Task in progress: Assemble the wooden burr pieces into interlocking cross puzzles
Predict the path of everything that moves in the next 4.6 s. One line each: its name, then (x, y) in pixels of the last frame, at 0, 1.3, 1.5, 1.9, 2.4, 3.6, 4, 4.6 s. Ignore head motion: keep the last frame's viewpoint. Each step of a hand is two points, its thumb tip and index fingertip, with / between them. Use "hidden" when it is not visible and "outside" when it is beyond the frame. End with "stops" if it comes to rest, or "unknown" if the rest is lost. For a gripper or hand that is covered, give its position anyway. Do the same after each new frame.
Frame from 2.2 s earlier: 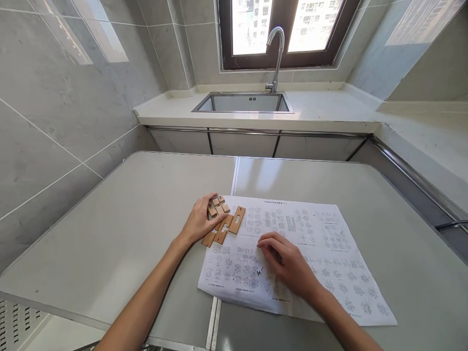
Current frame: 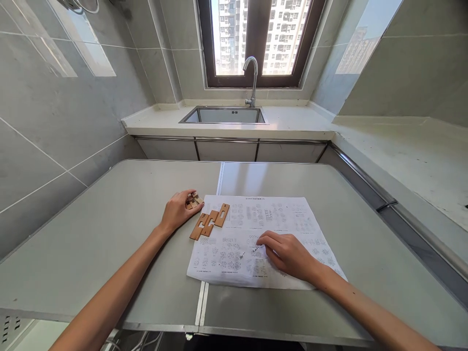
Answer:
notched wooden burr stick: hidden (263, 210) (261, 214) (257, 211) (252, 215) (246, 230) (246, 231) (245, 226)
notched wooden burr stick: (191, 202) (244, 233) (243, 233) (240, 231) (243, 228) (241, 234) (241, 230) (245, 233)
notched wooden burr stick: (197, 200) (249, 231) (248, 230) (248, 228) (246, 229) (247, 231) (246, 226) (248, 235)
left hand: (203, 204)/(196, 193) (259, 245)/(258, 214) (257, 251)/(254, 211) (250, 249)/(242, 219) (253, 239)/(246, 218) (255, 246)/(249, 222) (252, 235)/(249, 221) (242, 223)/(246, 223)
right hand: (271, 244)/(259, 247) (259, 203)/(256, 209) (256, 208)/(255, 214) (256, 211)/(254, 216) (257, 214)/(249, 215) (251, 224)/(254, 235) (252, 220)/(256, 234) (250, 227)/(245, 222)

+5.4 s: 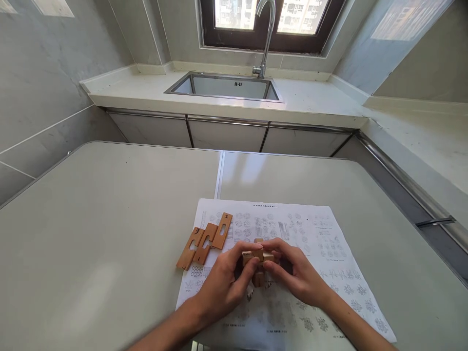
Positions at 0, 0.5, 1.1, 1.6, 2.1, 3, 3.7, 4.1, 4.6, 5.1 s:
notched wooden burr stick: (259, 257) (259, 256) (243, 237) (244, 238) (240, 235) (250, 246) (252, 255) stops
notched wooden burr stick: (257, 267) (259, 267) (246, 247) (246, 248) (242, 244) (252, 257) (256, 263) stops
notched wooden burr stick: (261, 271) (264, 272) (260, 256) (273, 240) (270, 234) (266, 255) (264, 262) stops
left hand: (258, 260)/(262, 255) (276, 300)/(265, 248) (259, 258)/(243, 228) (262, 261)/(246, 229) (258, 255)/(240, 226) (264, 271)/(254, 238) (263, 276)/(262, 244) (264, 277)/(261, 246) (262, 276)/(260, 247) (266, 279)/(261, 245)
right hand: (266, 262)/(257, 254) (266, 259)/(257, 248) (261, 271)/(258, 234) (278, 247)/(263, 224) (280, 234)/(270, 233) (266, 260)/(267, 253) (268, 266)/(265, 260) (268, 266)/(264, 262) (268, 269)/(265, 262) (274, 266)/(264, 252)

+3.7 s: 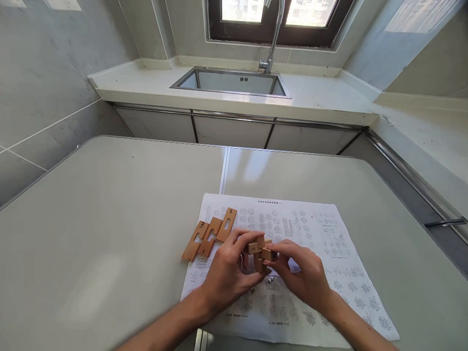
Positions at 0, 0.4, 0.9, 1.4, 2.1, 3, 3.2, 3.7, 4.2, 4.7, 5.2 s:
notched wooden burr stick: (256, 248) (256, 248) (256, 250) (256, 249) (257, 261) (328, 209) stops
notched wooden burr stick: (260, 255) (259, 257) (260, 258) (261, 258) (266, 259) (323, 204) (325, 205) (327, 210) stops
notched wooden burr stick: (268, 254) (269, 255) (269, 256) (266, 254) (269, 268) (325, 212) stops
flat wooden plate with notched slot: (210, 237) (210, 237) (210, 237) (210, 237) (210, 237) (210, 237) (210, 237) (209, 242) (208, 248) (221, 248) (252, 241)
flat wooden plate with notched slot: (195, 241) (195, 241) (195, 241) (195, 241) (195, 241) (195, 241) (195, 241) (194, 248) (194, 255) (204, 263) (204, 251)
left hand: (267, 268)/(266, 238) (267, 270)/(265, 240) (265, 269)/(264, 241) (269, 271)/(265, 238) (276, 289)/(274, 247) (268, 263)/(263, 246) (266, 264)/(266, 254) (224, 221)/(231, 219) (216, 216)/(218, 218) (213, 217)/(224, 216) (205, 209)/(204, 214)
right hand: (271, 259)/(269, 253) (272, 259)/(268, 254) (272, 262)/(269, 255) (278, 259)/(268, 245) (275, 259)/(284, 280) (323, 213)/(327, 212) (324, 215)/(327, 211) (318, 214)/(314, 216) (297, 227)/(293, 229) (279, 238)/(278, 242) (267, 248)/(268, 254)

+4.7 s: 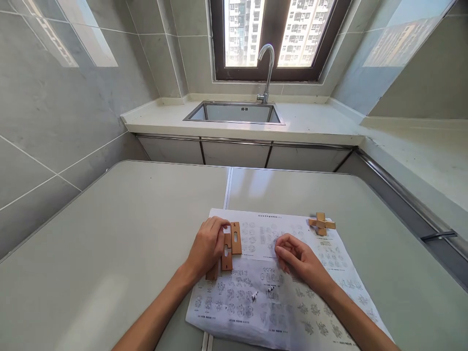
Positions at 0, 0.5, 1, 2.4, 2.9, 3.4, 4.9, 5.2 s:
flat wooden plate with oval slot: (236, 238) (235, 237) (235, 237) (269, 242) (278, 236) (273, 244) (271, 247) (272, 248)
flat wooden plate with notched slot: (227, 252) (245, 245) stops
flat wooden plate with notched slot: (213, 270) (212, 259) (212, 260) (229, 231) (263, 244) (264, 254) (262, 258) (262, 259)
left hand: (220, 228)/(230, 228) (213, 222)/(213, 226) (219, 274)/(207, 272) (224, 237)/(218, 246) (259, 254)/(259, 264) (262, 259)/(261, 269) (262, 266)/(260, 277) (262, 266)/(258, 279)
right hand: (277, 247)/(277, 252) (268, 257)/(269, 263) (262, 278)/(246, 260) (273, 247)/(268, 238) (279, 242)/(275, 242) (279, 250)/(268, 243) (274, 258)/(265, 234) (273, 262)/(266, 235)

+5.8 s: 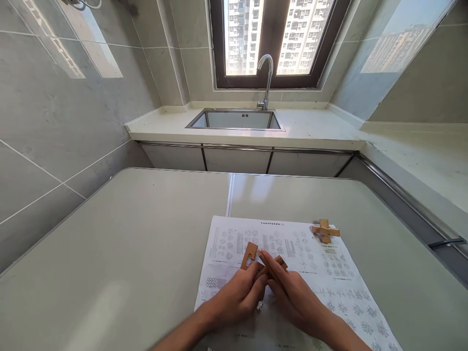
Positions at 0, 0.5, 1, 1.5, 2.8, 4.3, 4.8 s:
flat wooden plate with oval slot: (269, 265) (271, 259) (267, 254) (261, 260) (232, 237) (258, 255) (259, 256)
flat wooden plate with notched slot: (249, 256) (249, 256) (249, 256) (249, 256) (249, 256) (282, 262) (280, 261)
flat wooden plate with notched slot: (273, 266) (262, 266) (264, 252) (263, 251) (232, 229) (259, 247) (260, 248)
left hand: (271, 276)/(282, 279) (267, 271)/(263, 287) (258, 262)/(263, 272) (259, 262)/(262, 273) (233, 239)/(241, 251) (264, 261)/(268, 272) (263, 262)/(266, 277)
right hand: (271, 280)/(258, 254) (276, 274)/(269, 243) (279, 271)/(274, 261) (275, 277)/(268, 273) (272, 275)/(264, 269) (291, 274)/(277, 243) (288, 275)/(277, 244)

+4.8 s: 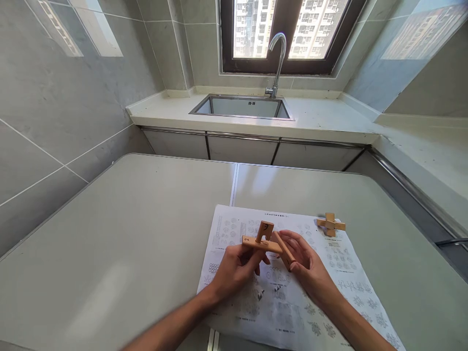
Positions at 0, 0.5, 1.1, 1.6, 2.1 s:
flat wooden plate with oval slot: (262, 245) (271, 258) (283, 253) (309, 227) (310, 224)
flat wooden plate with notched slot: (285, 251) (276, 263) (285, 257) (306, 231) (308, 229)
flat wooden plate with notched slot: (263, 237) (275, 249) (283, 249) (310, 223) (311, 219)
left hand: (267, 251)/(269, 265) (268, 269)/(275, 279) (271, 273)/(277, 274) (270, 277)/(278, 280) (271, 278)/(278, 281)
right hand: (292, 265)/(281, 234) (275, 282)/(275, 241) (290, 269)/(286, 236) (297, 235)/(317, 218) (300, 231)/(320, 215)

